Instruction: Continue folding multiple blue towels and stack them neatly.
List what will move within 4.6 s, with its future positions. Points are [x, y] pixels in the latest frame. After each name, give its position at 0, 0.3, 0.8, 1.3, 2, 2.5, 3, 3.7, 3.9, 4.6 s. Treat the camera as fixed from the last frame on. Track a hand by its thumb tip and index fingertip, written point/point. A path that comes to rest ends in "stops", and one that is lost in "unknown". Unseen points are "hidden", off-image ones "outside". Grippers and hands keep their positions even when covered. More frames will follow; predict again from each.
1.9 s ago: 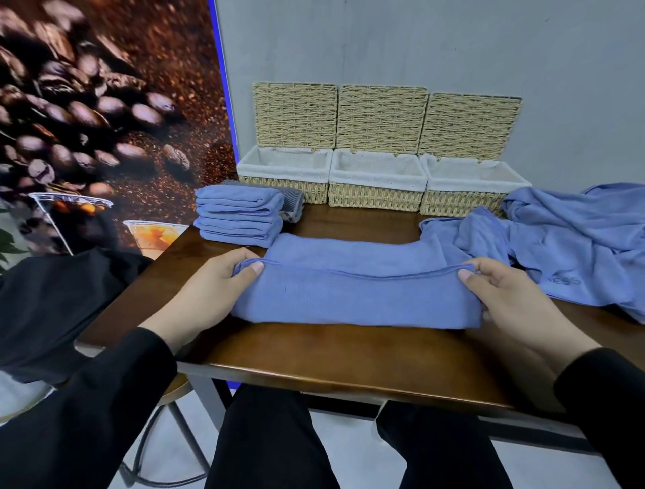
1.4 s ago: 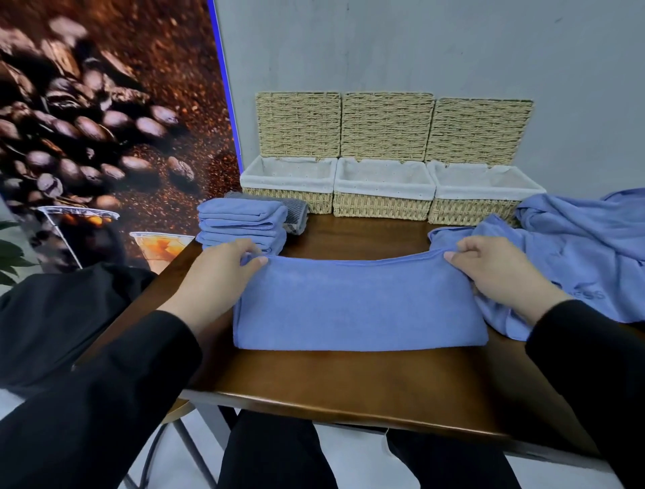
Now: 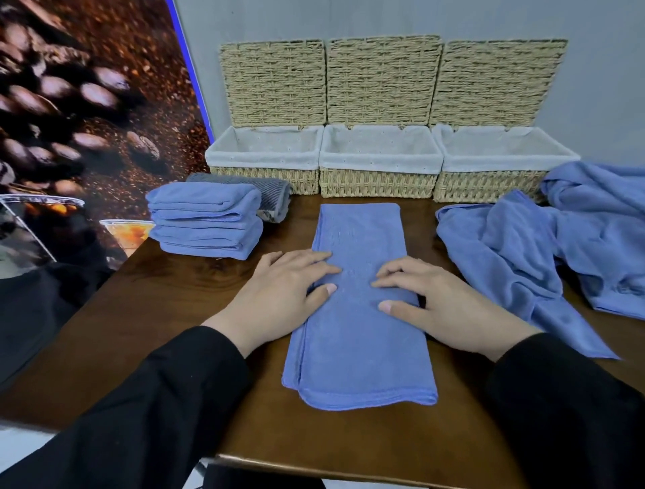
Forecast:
blue towel: [360, 305] [361, 301] [354, 289] [357, 273] [364, 255] [365, 268] [362, 267] [365, 239] [369, 251] [370, 260]
left hand: [333, 284]/[340, 267] [330, 288]/[338, 266] [329, 284]/[339, 277] [333, 317]/[345, 298] [326, 216]/[324, 227] [352, 252]/[355, 231] [345, 263]/[351, 231] [338, 243]/[328, 240] [340, 240]/[328, 244] [365, 276]/[367, 237]
right hand: [382, 299]/[370, 283] [419, 320]/[391, 313] [391, 330]/[394, 326] [412, 280]/[427, 305] [400, 215]/[418, 244] [377, 248]/[366, 230] [386, 302]/[371, 267] [384, 261]/[392, 256] [396, 245]/[406, 248] [389, 260]/[371, 243]

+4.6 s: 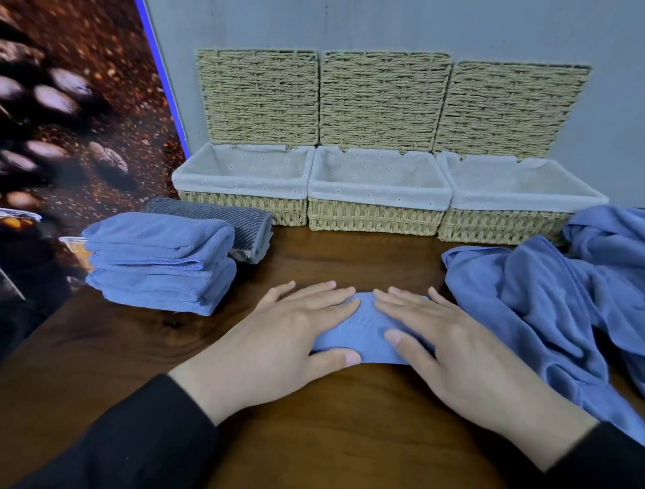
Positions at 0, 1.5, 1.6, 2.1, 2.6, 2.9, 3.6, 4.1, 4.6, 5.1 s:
blue towel: [367, 328] [271, 258] [216, 216] [154, 213] [146, 171] [199, 193] stops
blue towel: [526, 308] [526, 308] [526, 308] [526, 308] [526, 308] [526, 308] [526, 308] [526, 308] [446, 290] [435, 282]
left hand: [361, 355]/[364, 293] [214, 231]/[186, 169] [153, 181]/[132, 137] [105, 196]/[98, 175] [94, 149]/[81, 113] [174, 182]/[169, 171] [333, 239]/[334, 217] [477, 330]/[467, 278] [347, 257]/[354, 281] [392, 285]/[394, 282]
right hand: [392, 333]/[369, 301] [337, 261]/[331, 235] [288, 226]/[291, 193] [202, 202]/[208, 186] [192, 166]/[188, 131] [230, 182]/[235, 181] [343, 270]/[340, 255] [494, 314]/[497, 321] [408, 323]/[404, 276] [446, 280]/[456, 298]

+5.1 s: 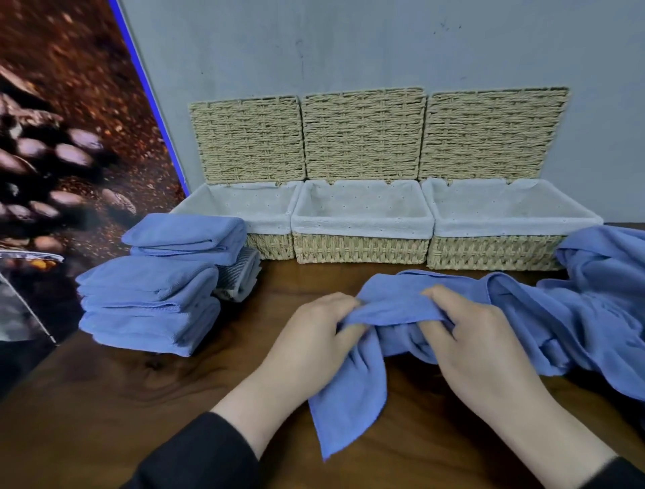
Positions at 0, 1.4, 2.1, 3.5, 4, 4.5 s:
blue towel: [408, 318] [352, 312] [342, 326] [344, 318] [354, 288] [352, 268]
left hand: [368, 321]/[371, 317] [288, 255]/[288, 282] [306, 261]/[312, 260] [270, 239]/[275, 215] [225, 210]/[238, 178] [240, 148]/[270, 146]
right hand: [420, 315]/[429, 335] [435, 302]/[441, 311] [408, 309]/[403, 319] [427, 328]/[476, 342] [525, 242]/[522, 242] [534, 157]/[510, 179]

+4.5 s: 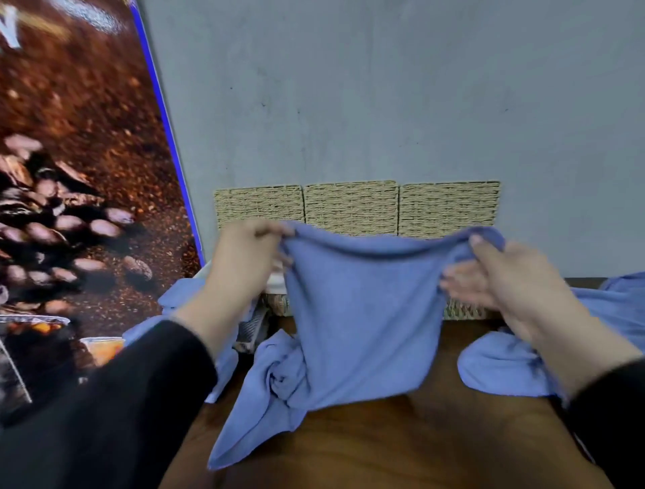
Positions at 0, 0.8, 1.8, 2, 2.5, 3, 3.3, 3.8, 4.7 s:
blue towel: [348, 323] [317, 332] [337, 328] [337, 329] [337, 332] [365, 346] [370, 409] [359, 286] [364, 406]
left hand: [271, 235]/[292, 234] [294, 352]/[297, 344] [361, 420]/[347, 344] [341, 375]/[347, 354] [260, 374]/[271, 361] [212, 257]/[231, 267] [257, 356]/[249, 367] [236, 262]/[265, 273] [318, 461]/[321, 437]
right hand: [468, 240]/[456, 254] [385, 341]/[380, 343] [362, 360]/[368, 372] [358, 358]/[363, 369] [423, 369]/[415, 380] [504, 256]/[492, 287] [467, 353]/[467, 384] [518, 276]/[519, 317] [419, 483]/[405, 451]

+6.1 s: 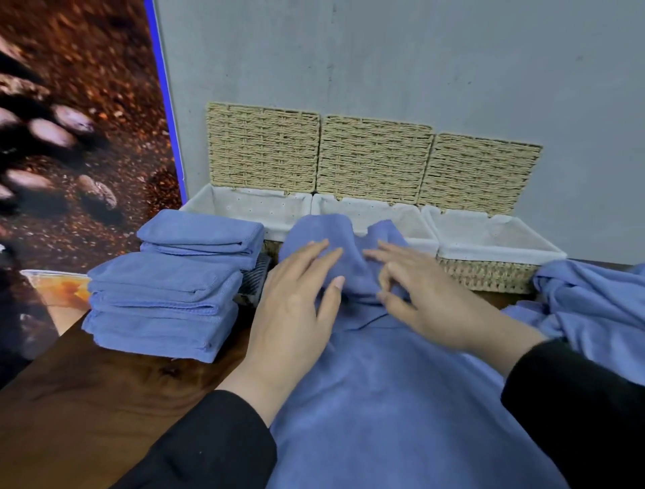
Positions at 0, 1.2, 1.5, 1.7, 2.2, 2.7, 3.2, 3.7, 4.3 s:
blue towel: [378, 368] [395, 398] [412, 409] [432, 431] [429, 413] [416, 418] [411, 416] [423, 440] [421, 445]
left hand: [336, 277]/[335, 249] [354, 302]/[334, 308] [304, 316]/[315, 314] [292, 332]/[312, 336] [309, 286]/[317, 299] [294, 380]/[303, 394] [298, 353]/[296, 372] outside outside
right hand: [378, 296]/[392, 297] [413, 299]/[425, 308] [520, 302]/[510, 298] [569, 344]/[566, 349] [546, 324]/[537, 344] [512, 413]/[494, 407] [496, 398]/[484, 399] outside outside

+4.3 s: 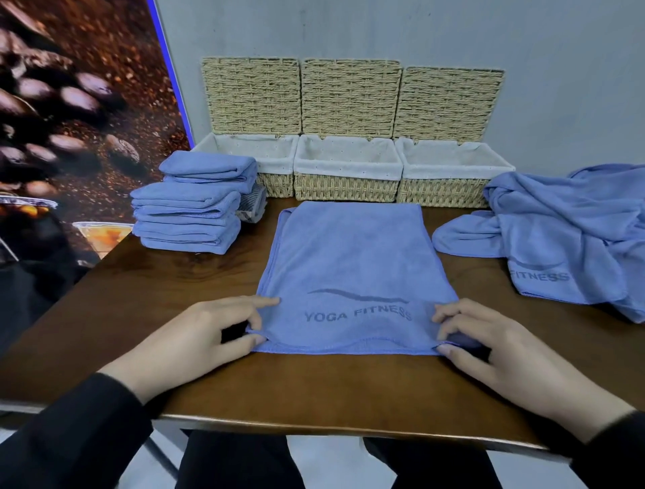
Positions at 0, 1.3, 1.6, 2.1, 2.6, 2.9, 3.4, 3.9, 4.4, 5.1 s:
blue towel: [353, 277] [326, 275] [329, 274] [380, 212] [369, 160] [358, 230] [357, 276] [359, 294] [358, 295] [353, 295]
left hand: [267, 341]/[253, 341] [309, 288]/[313, 301] [281, 232]/[301, 250] [229, 119]/[226, 151] [222, 72]/[244, 79] [250, 267]/[260, 263] [336, 297]/[324, 299] [380, 246]/[375, 229] [380, 245]/[377, 229] [355, 246]/[367, 229]
right hand: [442, 352]/[445, 354] [360, 330]/[390, 341] [420, 299]/[430, 295] [562, 101]/[551, 143] [545, 70]/[520, 109] [484, 257]/[470, 271] [410, 321]/[394, 295] [429, 212]/[409, 208] [417, 211]/[417, 216] [375, 259]/[384, 233]

